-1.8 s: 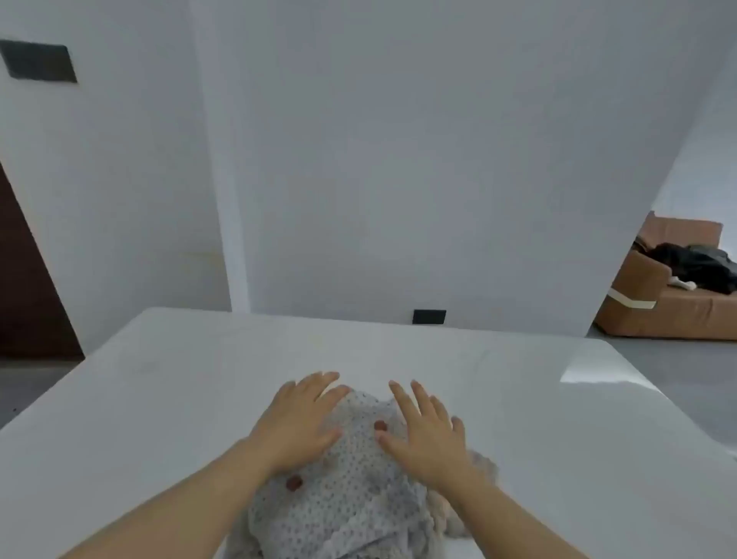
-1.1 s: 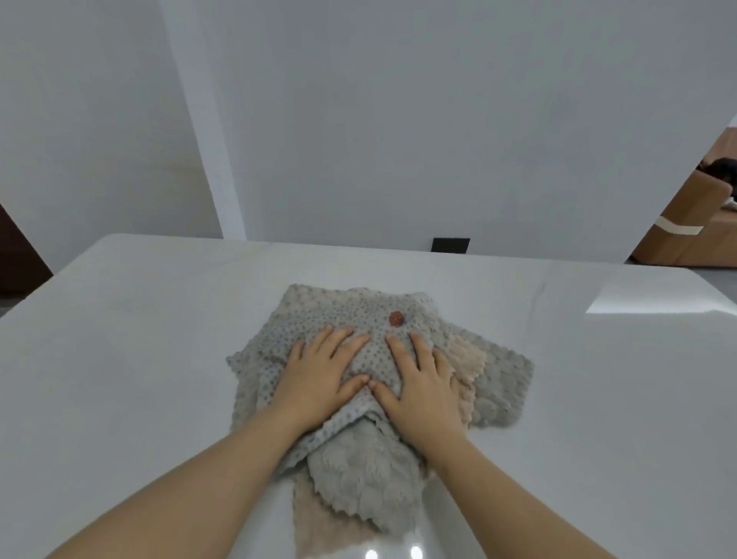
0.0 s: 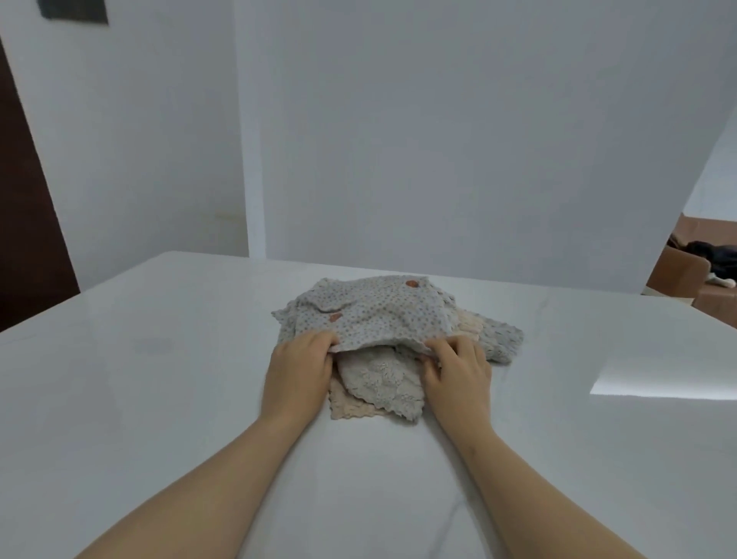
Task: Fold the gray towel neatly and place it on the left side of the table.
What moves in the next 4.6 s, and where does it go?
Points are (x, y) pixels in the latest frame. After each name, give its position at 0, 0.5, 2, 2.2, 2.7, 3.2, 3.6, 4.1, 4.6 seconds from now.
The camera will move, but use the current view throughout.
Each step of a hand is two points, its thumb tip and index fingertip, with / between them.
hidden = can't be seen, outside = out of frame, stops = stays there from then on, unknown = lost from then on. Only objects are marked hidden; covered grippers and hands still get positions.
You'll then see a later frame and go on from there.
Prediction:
gray dotted towel with strawberry print: (371, 313) (388, 360) outside outside outside (395, 517) (391, 498) (388, 491) (386, 493)
left hand: (324, 349)/(334, 350) (320, 405)/(323, 410) outside outside (298, 478)/(293, 492) (303, 419)/(295, 433) (312, 420)/(302, 395) (303, 415)/(295, 413) (320, 426)/(307, 420)
right hand: (428, 362)/(423, 357) (469, 421)/(455, 419) outside outside (513, 517)/(531, 545) (479, 442)/(480, 454) (455, 445)/(466, 429) (458, 451)/(462, 427) (461, 449)/(475, 442)

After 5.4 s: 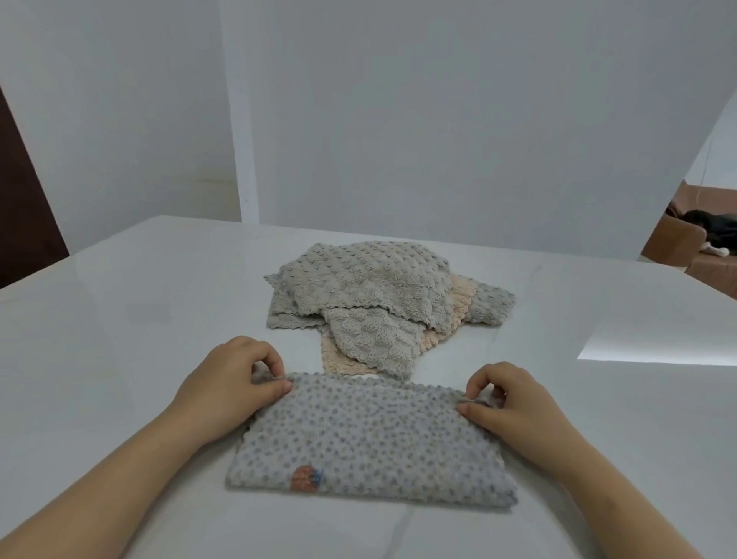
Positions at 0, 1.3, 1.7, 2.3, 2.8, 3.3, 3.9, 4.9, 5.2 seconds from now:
gray dotted towel with strawberry print: (372, 439) (372, 431) (390, 426) (399, 429) (399, 430) (346, 426) (324, 436) (329, 431) (320, 423)
left hand: (294, 380)/(282, 379) (296, 363)/(285, 374) (298, 358)/(298, 359) (379, 453)/(392, 382) (384, 466)/(389, 385) (273, 356)/(288, 358) (293, 368)/(304, 363) (303, 434)/(303, 367) (314, 425)/(280, 349)
right hand: (453, 401)/(467, 399) (451, 371)/(452, 377) (477, 365)/(474, 361) (469, 387)/(472, 342) (469, 410)/(458, 360) (369, 346)/(369, 294) (327, 374)/(318, 373) (353, 403)/(383, 375) (342, 406)/(356, 407)

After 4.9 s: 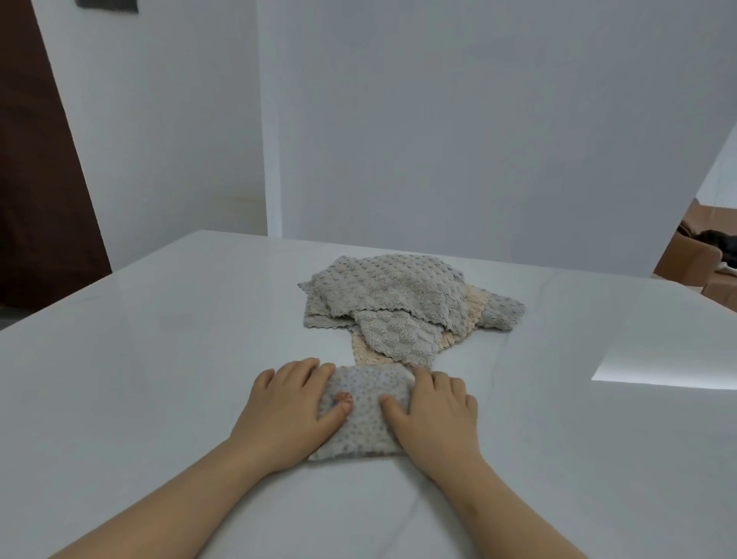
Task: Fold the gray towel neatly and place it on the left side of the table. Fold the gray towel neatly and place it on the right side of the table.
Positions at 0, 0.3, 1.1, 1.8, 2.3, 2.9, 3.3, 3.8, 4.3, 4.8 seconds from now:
gray dotted towel with strawberry print: (363, 411) (357, 402) (175, 327) (140, 288) (135, 284) stops
gray textured towel: (391, 285) (391, 285) (391, 285) (391, 285) (391, 285) (391, 285) (389, 287) (391, 288) (394, 270) (386, 305)
left hand: (349, 403)/(340, 357) (356, 398)/(321, 342) (128, 316)/(140, 309) (115, 278)/(106, 274) (111, 288)/(111, 285) (213, 334)/(225, 327) (346, 309)/(357, 301) (341, 298)/(350, 297) (337, 258)/(347, 258) (334, 331)/(345, 334)
right hand: (384, 386)/(408, 366) (376, 387)/(389, 386) (218, 323)/(206, 315) (181, 278)/(160, 279) (179, 289)/(171, 279) (297, 354)/(290, 353) (427, 326)/(423, 323) (435, 323)/(430, 313) (445, 284)/(437, 280) (455, 346)/(442, 345)

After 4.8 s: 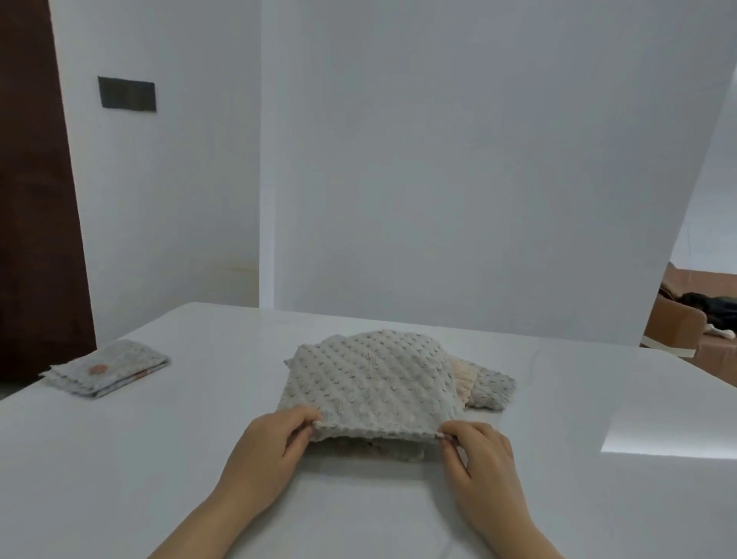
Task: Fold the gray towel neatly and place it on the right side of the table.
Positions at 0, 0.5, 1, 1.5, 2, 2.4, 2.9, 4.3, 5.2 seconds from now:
gray textured towel: (372, 386) (364, 443) (370, 520) (370, 544) outside outside outside outside (381, 538)
left hand: (315, 420)/(327, 423) (290, 502)/(306, 500) (301, 440)/(304, 426) (328, 514)/(319, 460) (339, 472)/(326, 426) (332, 480)/(321, 456) (333, 471)/(315, 429) outside (299, 488)/(296, 493)
right hand: (441, 435)/(430, 433) (458, 531)/(439, 515) (449, 466)/(438, 464) (424, 530)/(418, 482) (404, 487)/(412, 438) (415, 510)/(423, 458) (439, 484)/(460, 448) outside (461, 510)/(472, 511)

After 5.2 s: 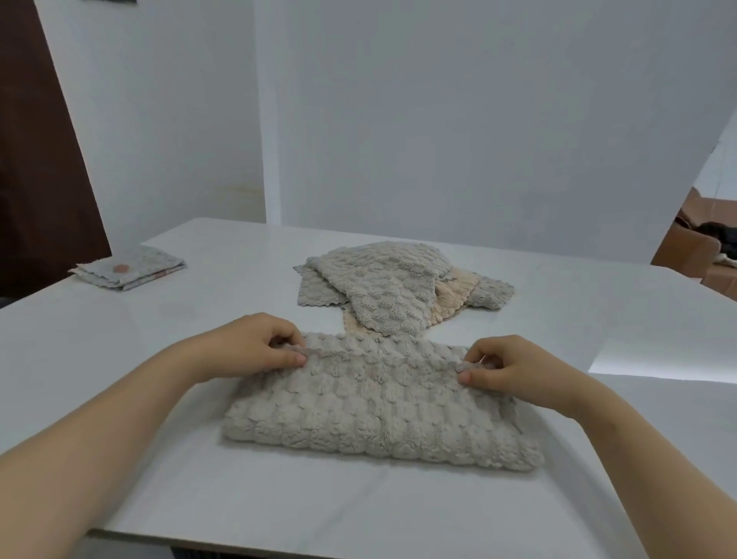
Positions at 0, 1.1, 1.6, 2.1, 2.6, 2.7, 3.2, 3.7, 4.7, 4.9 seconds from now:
gray textured towel: (382, 401) (382, 392) (383, 392) (382, 390) (380, 347) (382, 342) (406, 347) (407, 371) (424, 373) (420, 369)
left hand: (311, 354)/(308, 358) (297, 326)/(295, 325) (297, 329)/(299, 331) (302, 320)/(293, 327) (284, 284)/(282, 276) (283, 285)/(283, 270) (314, 283)/(325, 278) (335, 322)/(344, 301) (429, 381)/(424, 340) (428, 376)/(422, 334)
right hand: (452, 372)/(461, 375) (453, 342)/(458, 341) (455, 347)/(462, 346) (457, 346)/(470, 348) (480, 298)/(486, 298) (484, 298)/(495, 293) (507, 293)/(510, 276) (475, 344)/(487, 308) (493, 357)/(492, 315) (494, 333)/(489, 292)

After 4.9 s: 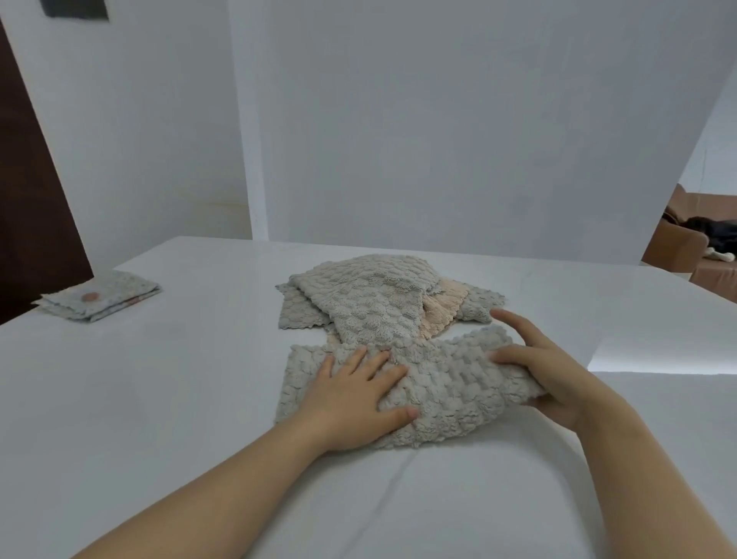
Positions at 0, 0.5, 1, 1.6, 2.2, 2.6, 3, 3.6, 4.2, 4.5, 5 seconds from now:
gray textured towel: (409, 392) (351, 390) (341, 395) (332, 397) (337, 394) (348, 396) (453, 381) (668, 349) outside outside outside
left hand: (415, 403)/(409, 356) (286, 347)/(301, 328) (311, 367)/(314, 351) (330, 379)/(326, 344) (324, 378)/(286, 349) (328, 382)/(292, 379) (420, 385)/(424, 363) (640, 361)/(642, 346) outside outside (730, 341)/(720, 338)
right hand: (483, 355)/(477, 310) (357, 335)/(349, 280) (349, 331)/(334, 310) (335, 376)/(335, 341) (367, 365)/(382, 348) (375, 383)/(399, 388) (487, 373)/(503, 358) (710, 366)/outside outside outside outside

